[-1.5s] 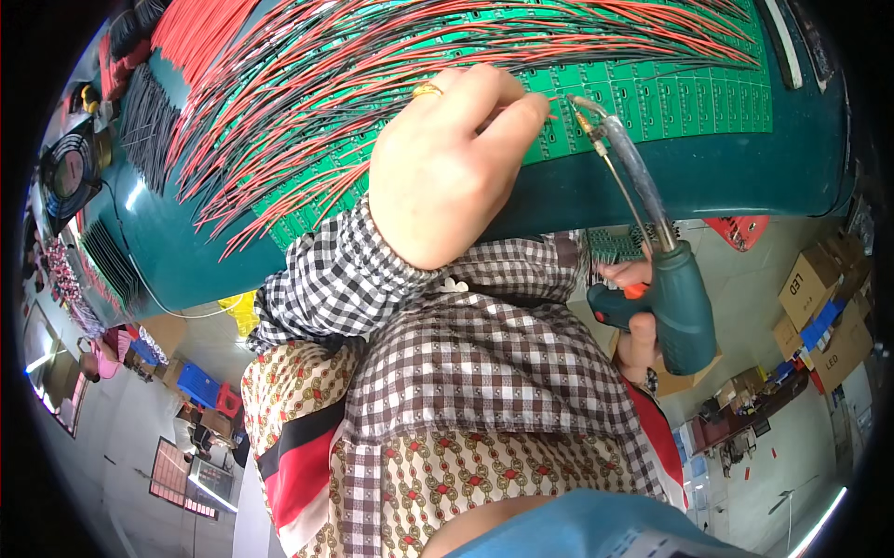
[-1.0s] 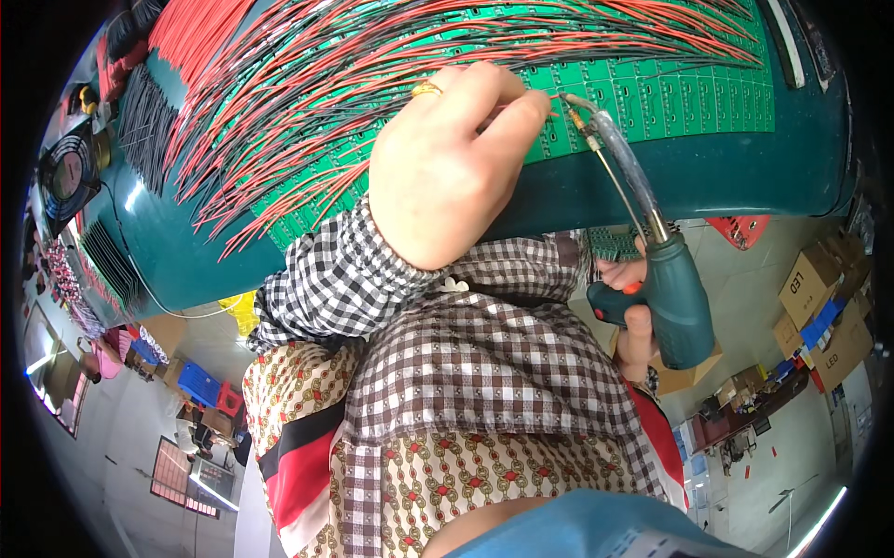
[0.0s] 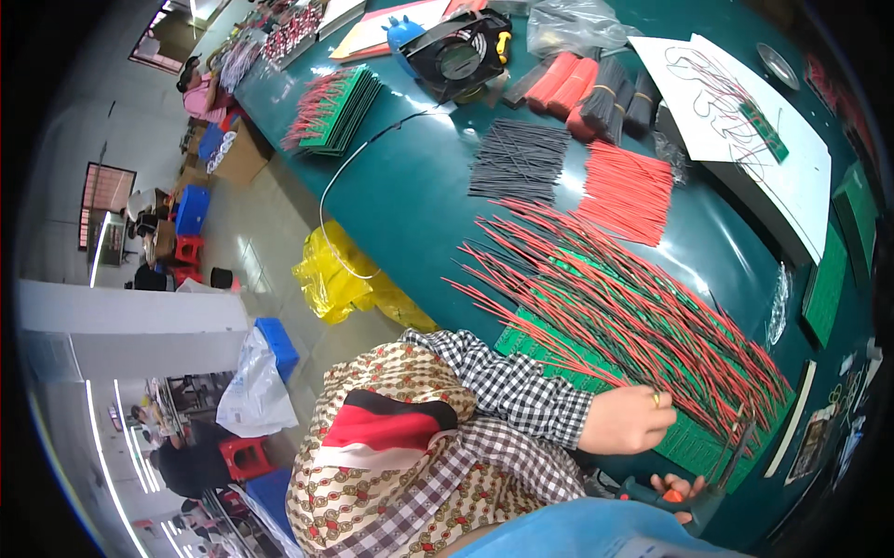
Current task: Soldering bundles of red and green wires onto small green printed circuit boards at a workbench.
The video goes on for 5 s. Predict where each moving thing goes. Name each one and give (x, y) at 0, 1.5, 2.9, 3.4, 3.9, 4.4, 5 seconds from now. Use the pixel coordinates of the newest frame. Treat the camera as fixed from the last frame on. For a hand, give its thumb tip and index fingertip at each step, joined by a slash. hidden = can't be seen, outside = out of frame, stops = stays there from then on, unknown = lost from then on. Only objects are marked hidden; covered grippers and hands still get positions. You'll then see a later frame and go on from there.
teal soldering gun: (705, 499) (649, 532) stops
left hand: (641, 439)/(659, 426) (640, 412)/(664, 413) unknown
right hand: (688, 515)/(704, 477) (621, 545)/(631, 515) (610, 534)/(625, 513) (619, 543)/(634, 516) (615, 544)/(628, 518) (607, 533)/(622, 515) (611, 535)/(625, 515)

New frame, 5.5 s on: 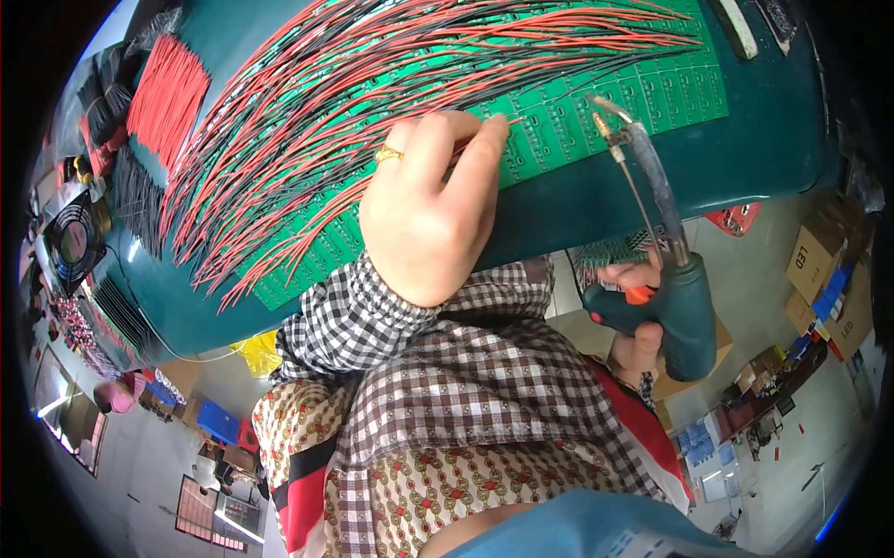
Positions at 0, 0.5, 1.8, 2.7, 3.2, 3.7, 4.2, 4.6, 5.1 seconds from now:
teal soldering gun: (683, 283) (726, 264) (767, 268) (757, 242) (750, 253) (742, 249) (747, 267) (741, 264) (733, 273)
bunch of red wires: (166, 99) (166, 99) (166, 99) (166, 99) (173, 102) (298, 55) (498, 49) (526, 41) (507, 46)
single red wire: (457, 148) hidden (402, 183) (402, 183) (402, 183) (402, 183) hidden hidden hidden
left hand: (477, 157)/(499, 121) (525, 52)/outside (135, 188)/(132, 172) (161, 86)/(165, 69) (161, 84)/(161, 70) (180, 63)/(196, 38) (557, 68)/(554, 16) (564, 72)/(568, 11) (542, 48)/(566, 17)
right hand: (649, 337)/(645, 246) (710, 321)/(694, 227) (750, 313)/(736, 216) (745, 293)/(722, 196) (738, 305)/(715, 207) (733, 306)/(705, 214) (739, 315)/(718, 229) (736, 315)/(713, 230) (727, 324)/(705, 238)

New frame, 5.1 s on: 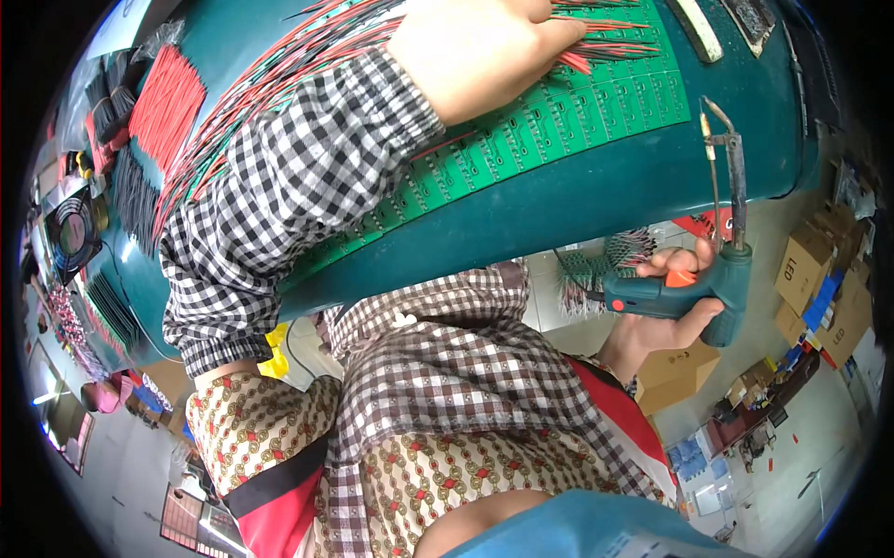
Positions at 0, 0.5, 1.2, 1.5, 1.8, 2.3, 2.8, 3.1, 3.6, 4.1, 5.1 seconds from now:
teal soldering gun: (728, 269) (721, 274) (672, 278) (657, 272) (646, 259) (643, 257) (656, 265) (661, 263) (658, 263) (646, 253) (647, 247)
bunch of red wires: (524, 49) (444, 134) (462, 139) (464, 140) (465, 138) (467, 139) (465, 138) (462, 137) (470, 125) stops
left hand: (553, 52)/(576, 26) (439, 161)/(473, 111) (460, 144)/(486, 118) (471, 147)/(483, 120) (469, 150)/(483, 121) (464, 141)/(489, 118) (469, 149)/(483, 120) (465, 148)/(479, 119) (489, 131)/(492, 103) (483, 136)/(491, 103) (479, 136)/(491, 99)
right hand: (724, 318)/(700, 238) (716, 330)/(692, 245) (648, 330)/(633, 248) (624, 321)/(614, 255) (615, 310)/(606, 247) (609, 307)/(607, 239) (626, 312)/(621, 239) (634, 312)/(627, 236) (625, 312)/(615, 245) (615, 307)/(597, 255) (616, 301)/(605, 236)

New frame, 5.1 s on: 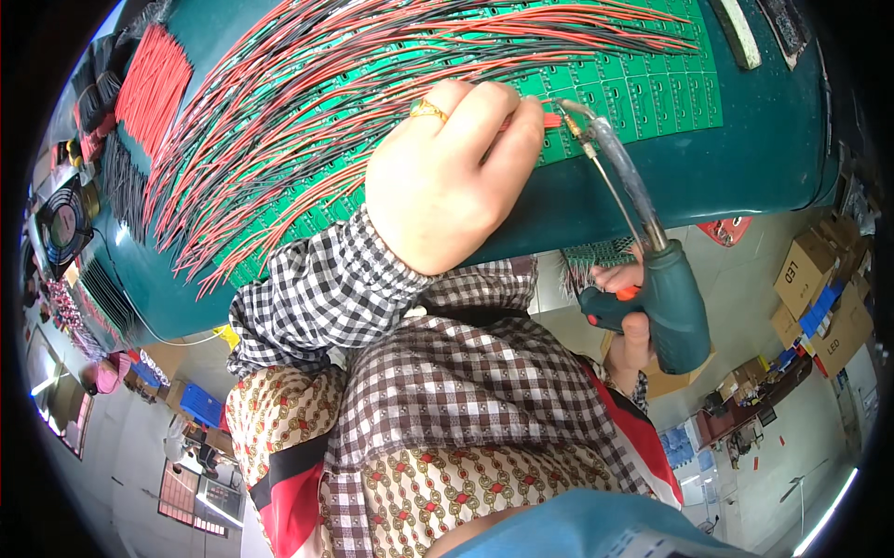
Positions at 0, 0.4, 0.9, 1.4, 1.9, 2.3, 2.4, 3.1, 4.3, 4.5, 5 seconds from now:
teal soldering gun: (668, 271) (668, 272) (685, 275) (689, 293) (675, 298) (667, 289) (665, 285) (670, 287) (684, 287) (680, 287) (668, 277)
bunch of red wires: (501, 124) (502, 125) (499, 120) (478, 140) (487, 152) (491, 143) (489, 141) (489, 138) (500, 132) stops
left hand: (508, 142)/(528, 105) (510, 142)/(527, 106) (514, 132)/(527, 102) (479, 166)/(508, 110) (488, 159)/(518, 125) (496, 157)/(518, 121) (496, 157)/(518, 118) (497, 153)/(515, 116) (495, 137)/(537, 108) (500, 133)/(541, 107) (502, 133)/(543, 108)
right hand: (633, 325)/(626, 250) (630, 324)/(626, 241) (651, 326)/(643, 243) (660, 340)/(652, 255) (636, 350)/(630, 283) (623, 343)/(618, 288) (621, 342)/(618, 287) (620, 339)/(618, 285) (647, 341)/(643, 271) (645, 338)/(638, 274) (635, 330)/(620, 264)

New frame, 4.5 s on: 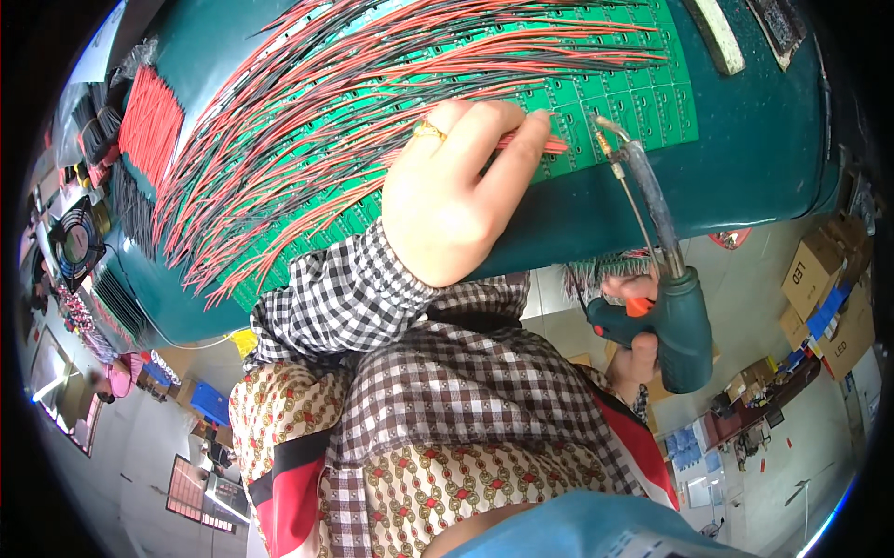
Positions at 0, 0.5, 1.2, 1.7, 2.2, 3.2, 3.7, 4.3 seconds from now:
teal soldering gun: (680, 296) (669, 286) (675, 290) (696, 297) (706, 304) (677, 287) (671, 280) (678, 288)
bunch of red wires: (504, 142) (508, 143) (506, 141) (518, 128) (535, 138) (513, 140) hidden hidden
left hand: (503, 144)/(542, 120) (505, 144)/(544, 121) (508, 148)/(541, 117) (506, 128)/(547, 106) (521, 138)/(567, 114) (509, 144)/(546, 119) unknown
right hand: (644, 347)/(640, 282) (635, 338)/(623, 271) (625, 335)/(625, 285) (663, 342)/(657, 260) (675, 350)/(675, 263) (639, 336)/(640, 258) (634, 332)/(626, 265) (629, 334)/(634, 279)

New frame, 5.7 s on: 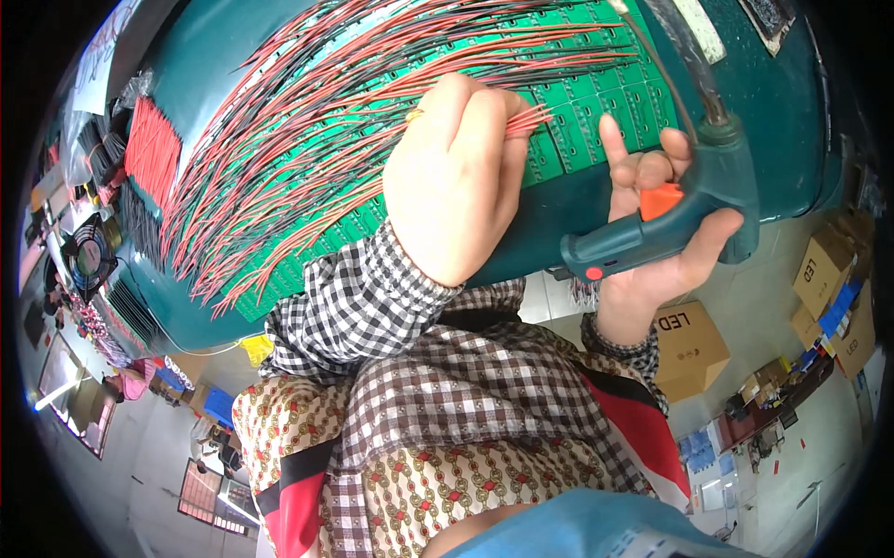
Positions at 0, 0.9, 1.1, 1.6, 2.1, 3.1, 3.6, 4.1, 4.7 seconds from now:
teal soldering gun: (712, 174) (765, 206) (753, 189) (756, 264) (718, 293) (673, 277) (682, 282) (697, 289) (694, 285)
left hand: (509, 135)/(512, 111) (506, 127)/(516, 114) (497, 117)/(514, 107) (501, 135)/(538, 84) (513, 137)/(543, 113) (515, 136)/(545, 114) (514, 134)/(543, 116) (517, 139)/(547, 108) (523, 150)/(546, 107)
right hand: (752, 241)/(668, 128) (771, 268)/(738, 140) (771, 257)/(724, 133) (750, 338)/(735, 216) (698, 356)/(692, 254) (634, 328)/(625, 271) (644, 333)/(628, 272) (667, 336)/(654, 260) (659, 326)/(649, 258)

